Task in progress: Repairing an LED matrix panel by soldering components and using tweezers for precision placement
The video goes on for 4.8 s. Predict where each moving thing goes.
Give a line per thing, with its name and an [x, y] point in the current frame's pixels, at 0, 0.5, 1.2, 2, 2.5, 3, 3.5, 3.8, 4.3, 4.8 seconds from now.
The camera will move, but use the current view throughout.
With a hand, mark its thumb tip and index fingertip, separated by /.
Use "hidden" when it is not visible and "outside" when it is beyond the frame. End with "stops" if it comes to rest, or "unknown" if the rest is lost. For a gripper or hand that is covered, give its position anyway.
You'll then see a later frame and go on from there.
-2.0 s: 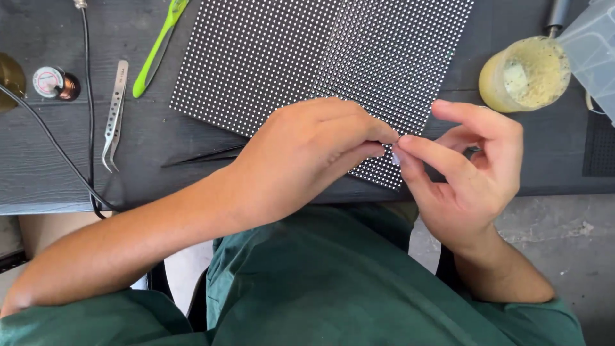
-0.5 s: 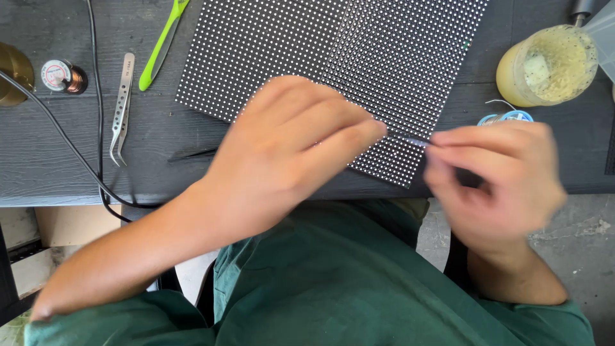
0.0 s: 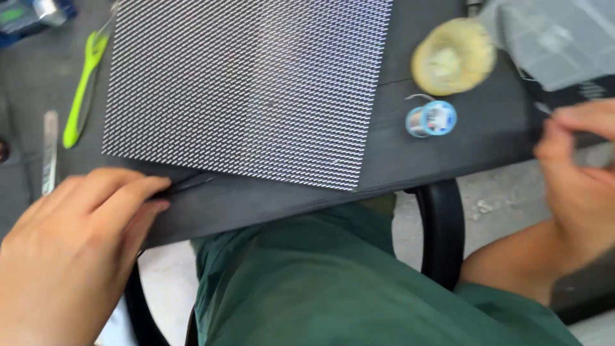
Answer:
black tweezers: [179, 185] [250, 224] [308, 195] [307, 153] [311, 134] [281, 161] [301, 196] [286, 185] [296, 191] [307, 202]
small clear plastic tape strip: [544, 109] [507, 95] stops
tiny LED chip: hidden hidden hidden [339, 136] [350, 148] [366, 152] [361, 156] stops
left hand: [161, 204]/[162, 182] [230, 232]/[247, 215] [328, 184]/[345, 156] [331, 156]/[327, 142] [341, 150]/[336, 138] [315, 159]/[321, 151] [328, 175]/[337, 170] [317, 166]/[322, 162] [324, 175]/[331, 168] [331, 180]/[343, 172]
right hand: [558, 119]/[559, 124] [476, 194]/[462, 161] [373, 139]/[385, 139] [374, 145]/[376, 136] [354, 151]/[353, 144] [360, 158]/[366, 145] [359, 163]/[362, 150] stops

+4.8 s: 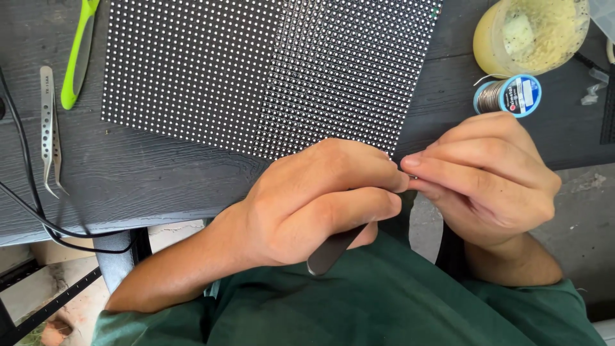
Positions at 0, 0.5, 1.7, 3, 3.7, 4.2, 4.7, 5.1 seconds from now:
black tweezers: [348, 236] [347, 234] [380, 219] [522, 237] [519, 197] [494, 231] [482, 206] [478, 206]
left hand: [376, 203]/[394, 195] [381, 200]/[395, 192] [396, 213]/[402, 190] unknown
right hand: [406, 172]/[410, 159] [403, 172]/[411, 156] [430, 175]/[420, 162] [504, 224]/[500, 209] [464, 198]/[468, 176] [442, 214]/[445, 188] [427, 198]/[431, 178] [425, 194]/[433, 178]

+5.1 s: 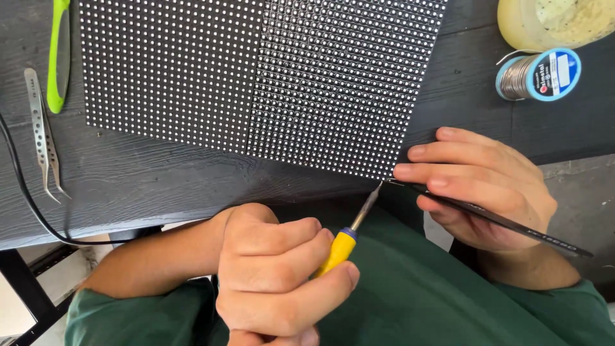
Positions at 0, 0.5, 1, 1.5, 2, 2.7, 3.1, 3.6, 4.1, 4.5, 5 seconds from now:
black tweezers: [490, 216] [492, 217] [487, 211] [476, 217] [476, 216] [476, 217] [476, 217] [475, 218] [472, 217] stops
yellow and blue soldering iron: [336, 255] [339, 255] [334, 248] [331, 242] [336, 241] [339, 239] [340, 240] [341, 241] [340, 240] [335, 245] [335, 243]
left hand: [288, 345]/[342, 281] [304, 341]/[347, 282] [300, 329]/[350, 263] [305, 315]/[342, 264] [320, 309]/[346, 265] [325, 311]/[349, 263] [326, 311]/[353, 263] [327, 312]/[350, 264] [326, 313]/[350, 265] [312, 321]/[346, 265] [315, 316]/[344, 269]
right hand: [430, 199]/[439, 183] [430, 196]/[437, 182] [430, 201]/[434, 181] [418, 196]/[421, 178] [417, 196]/[422, 179] [417, 196]/[422, 179] [417, 197]/[423, 180] [416, 198]/[422, 180] [415, 197]/[420, 180] stops

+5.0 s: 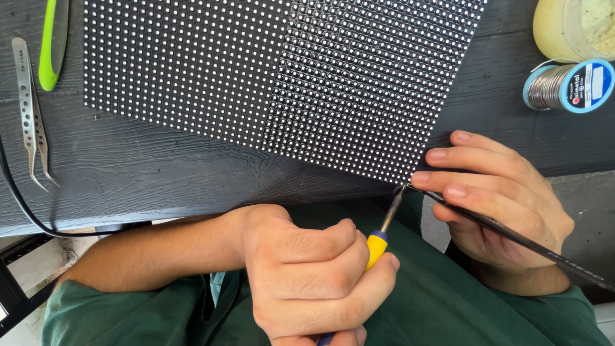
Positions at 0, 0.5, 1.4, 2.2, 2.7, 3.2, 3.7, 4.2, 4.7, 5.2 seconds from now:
black tweezers: [510, 234] [509, 234] [510, 236] [512, 239] [521, 232] [522, 229] [516, 229] stops
yellow and blue soldering iron: [369, 255] [372, 252] [371, 254] [367, 259] [383, 252] [396, 249] [385, 243] stops
left hand: [353, 336]/[376, 282] [358, 331]/[377, 281] [357, 336]/[377, 282] outside/[374, 280] [368, 336]/[395, 264] [386, 283]/[417, 267] [382, 301]/[401, 254] [383, 299]/[403, 250] [378, 301]/[400, 249] [379, 303]/[401, 250]
right hand: [444, 208]/[455, 192] [445, 208]/[454, 193] [443, 208]/[454, 196] [444, 208]/[455, 196] [450, 209]/[466, 190] [458, 212]/[470, 193] [453, 207]/[462, 191] stops

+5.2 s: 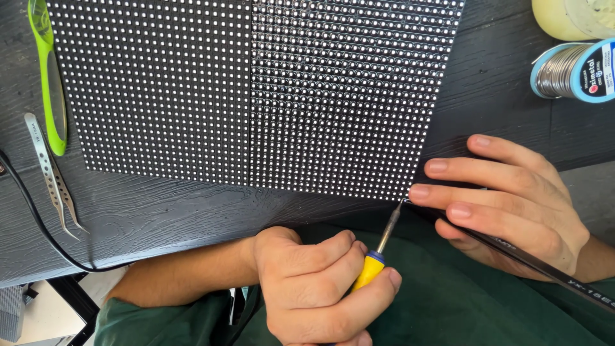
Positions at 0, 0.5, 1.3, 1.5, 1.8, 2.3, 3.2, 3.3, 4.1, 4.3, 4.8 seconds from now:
left hand: outside/[389, 281] outside/[388, 281] outside/[387, 285] outside/[387, 285] outside/[387, 284] outside/[387, 286] outside/[381, 293] outside/[382, 293] outside/[387, 286] stops

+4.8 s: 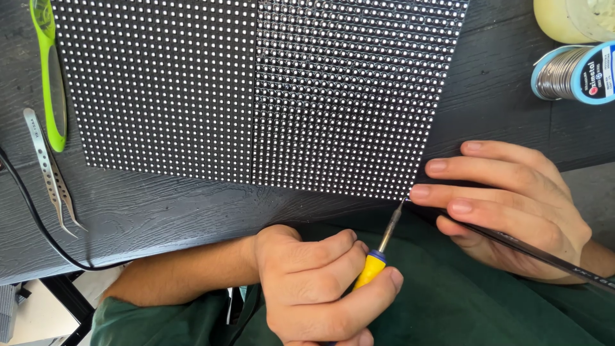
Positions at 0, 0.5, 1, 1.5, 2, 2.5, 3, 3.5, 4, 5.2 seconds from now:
black tweezers: [518, 243] [518, 244] [519, 245] [520, 245] [519, 246] [520, 247] [524, 242] [551, 245] [556, 253] [533, 246]
yellow and blue soldering iron: [368, 274] [368, 274] [370, 274] [370, 275] [369, 277] [365, 280] [364, 283] [367, 286] [294, 199] [342, 289]
left hand: outside/[390, 282] [359, 344]/[390, 283] [363, 345]/[389, 285] outside/[391, 285] outside/[391, 288] outside/[387, 288] outside/[385, 292] outside/[347, 308] [370, 237]/[347, 223] [334, 328]/[369, 290]
right hand: [445, 220]/[454, 208] [446, 221]/[455, 206] [445, 219]/[454, 206] [446, 219]/[454, 206] [444, 219]/[454, 207] [444, 221]/[453, 207] [454, 226]/[466, 210] [478, 229]/[497, 213] [479, 227]/[499, 214] [450, 224]/[468, 208]

